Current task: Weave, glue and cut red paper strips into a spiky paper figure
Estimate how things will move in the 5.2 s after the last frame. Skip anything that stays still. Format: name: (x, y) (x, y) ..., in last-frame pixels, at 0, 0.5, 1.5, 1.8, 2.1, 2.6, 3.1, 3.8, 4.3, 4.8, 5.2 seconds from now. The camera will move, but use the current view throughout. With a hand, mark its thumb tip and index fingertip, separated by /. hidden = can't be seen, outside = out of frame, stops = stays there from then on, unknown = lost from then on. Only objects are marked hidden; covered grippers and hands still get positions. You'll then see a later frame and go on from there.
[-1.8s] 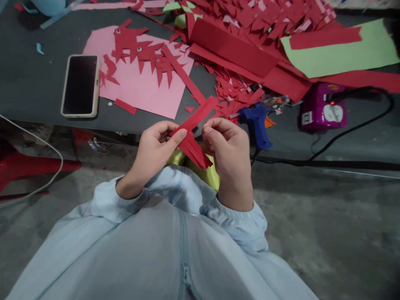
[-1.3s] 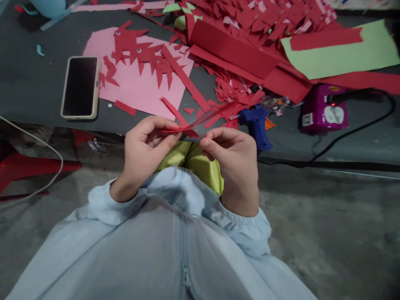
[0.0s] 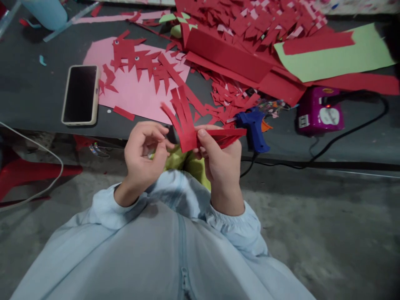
woven red paper strips: (190, 137) (189, 140) (188, 129) (182, 127) (162, 117) (144, 106) (138, 111) (125, 111) stops
left hand: (168, 143)/(168, 144) (196, 143)/(180, 148) (191, 132)/(182, 132) (187, 130)/(180, 131) (167, 116)/(160, 122) (145, 113)/(143, 118) (135, 118)/(141, 116) (104, 112)/(112, 111) (54, 101)/(60, 100) (58, 98)/(65, 99) (65, 97)/(73, 97)
right hand: (196, 129)/(190, 131) (197, 131)/(193, 132) (262, 128)/(245, 138) (240, 127)/(233, 137) (210, 113)/(207, 126) (163, 97)/(168, 113) (143, 103)/(152, 116) (131, 113)/(141, 123) (128, 115)/(136, 123) (135, 114)/(135, 115) (138, 115)/(135, 114)

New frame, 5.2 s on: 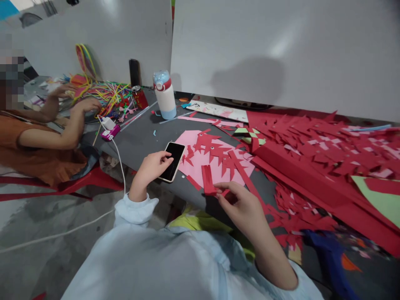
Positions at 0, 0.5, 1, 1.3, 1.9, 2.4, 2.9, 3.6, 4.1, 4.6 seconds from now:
woven red paper strips: (209, 183) (208, 184) (209, 184) (209, 184) (208, 183) (206, 178) (207, 176) (211, 181) (243, 164) (234, 171)
scissors with red and yellow handles: hidden hidden hidden (141, 120) (140, 115) (139, 114) (144, 116) (206, 145) (242, 199) (266, 210)
left hand: (171, 159)/(172, 157) (178, 161)/(178, 158) (183, 164)/(183, 161) (174, 158)/(174, 156) (144, 123)/(141, 121) (141, 115)/(133, 112) (150, 115)/(143, 116) (200, 146)/(201, 143) (232, 189)/(235, 185) (245, 185)/(248, 185)
right hand: (219, 193)/(214, 188) (222, 195)/(215, 190) (225, 198)/(218, 192) (226, 199)/(219, 193) (222, 194)/(216, 190) (214, 181)/(208, 178) (212, 185)/(205, 182) (228, 188)/(220, 183) (247, 199)/(241, 182) (270, 214)/(263, 193)

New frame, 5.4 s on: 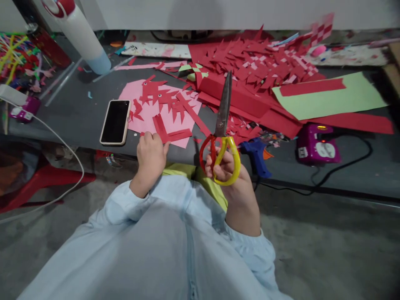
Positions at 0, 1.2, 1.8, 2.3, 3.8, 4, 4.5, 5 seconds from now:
woven red paper strips: (169, 133) (184, 128) (184, 130) (186, 133) (193, 143) (193, 144) stops
scissors with red and yellow handles: (221, 137) (207, 169) (204, 172) (205, 171) (206, 175) stops
left hand: (167, 143)/(158, 140) (186, 134)/(177, 141) (185, 134)/(184, 141) (196, 139)/(188, 141) (203, 154)/(200, 152) (205, 155)/(203, 154) (204, 158)/(197, 164) (203, 158)/(199, 163)
right hand: (212, 168)/(212, 152) (211, 194)/(196, 180) (211, 199)/(193, 183) (210, 196)/(194, 181) (210, 198)/(191, 185) (218, 201)/(191, 187) (219, 204)/(192, 188) (214, 196)/(190, 188)

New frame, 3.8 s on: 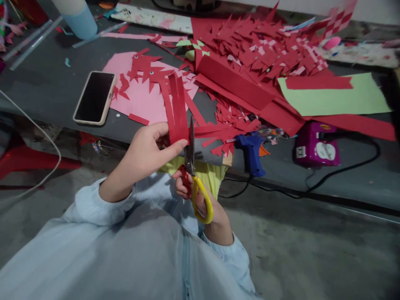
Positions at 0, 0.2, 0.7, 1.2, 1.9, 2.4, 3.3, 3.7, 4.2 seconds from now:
woven red paper strips: (179, 129) (179, 130) (178, 132) (177, 132) (176, 131) (174, 130) (168, 105) (168, 121) (162, 109)
scissors with red and yellow handles: (191, 168) (191, 170) (190, 170) (190, 169) (188, 167) (187, 164) (197, 156) (207, 156) (202, 160)
left hand: (188, 143)/(186, 140) (190, 143)/(189, 143) (188, 147)/(180, 154) (188, 147)/(182, 153) (187, 144)/(181, 149) (191, 144)/(179, 147) (176, 116)/(169, 131) (163, 124)/(170, 115) (169, 114)/(158, 99)
right hand: (192, 195)/(173, 179) (200, 199)/(173, 181) (200, 203)/(174, 183) (196, 193)/(172, 183) (191, 186)/(172, 182) (188, 184)/(172, 182) (200, 170)/(182, 171) (212, 169)/(190, 169) (205, 179)/(185, 175)

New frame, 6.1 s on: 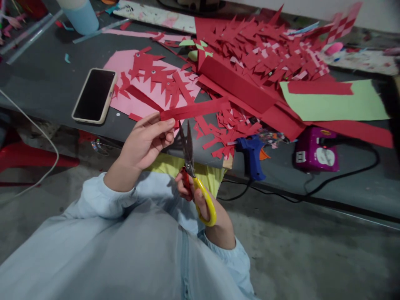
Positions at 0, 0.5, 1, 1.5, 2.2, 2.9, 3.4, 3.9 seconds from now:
woven red paper strips: (170, 114) (180, 125) (183, 130) (183, 130) (182, 130) (181, 130) (180, 127) (177, 120)
scissors with red and yellow handles: (190, 168) (192, 167) (193, 164) (192, 164) (192, 164) (191, 163) (190, 159) (187, 153)
left hand: (179, 125)/(167, 121) (196, 133)/(177, 138) (198, 139)/(184, 144) (195, 137)/(184, 141) (193, 139)/(184, 141) (190, 139)/(181, 143) (193, 135)/(181, 139) (188, 128)/(180, 131)
right hand: (195, 189)/(176, 187) (195, 188)/(177, 182) (198, 184)/(175, 178) (197, 184)/(173, 178) (196, 185)/(176, 181) (187, 181)/(174, 179) (187, 178)/(176, 178) (185, 170)/(173, 172)

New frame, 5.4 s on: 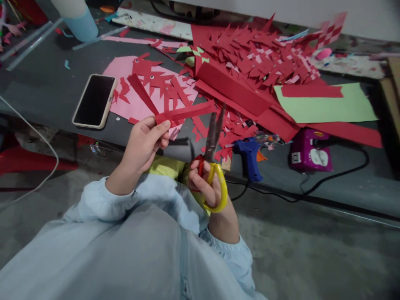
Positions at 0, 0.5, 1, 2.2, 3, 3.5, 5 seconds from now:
woven red paper strips: (166, 118) (180, 143) (169, 139) (181, 166) (166, 141) (169, 142) (178, 152)
scissors with red and yellow handles: (209, 156) (226, 145) (249, 130) (218, 115) (208, 160) (192, 170) (192, 169)
left hand: (177, 123)/(166, 131) (194, 150)/(181, 152) (179, 145)/(167, 148) (186, 172)/(177, 173) (169, 127)/(162, 136) (172, 127)/(166, 134) (179, 144)/(174, 148)

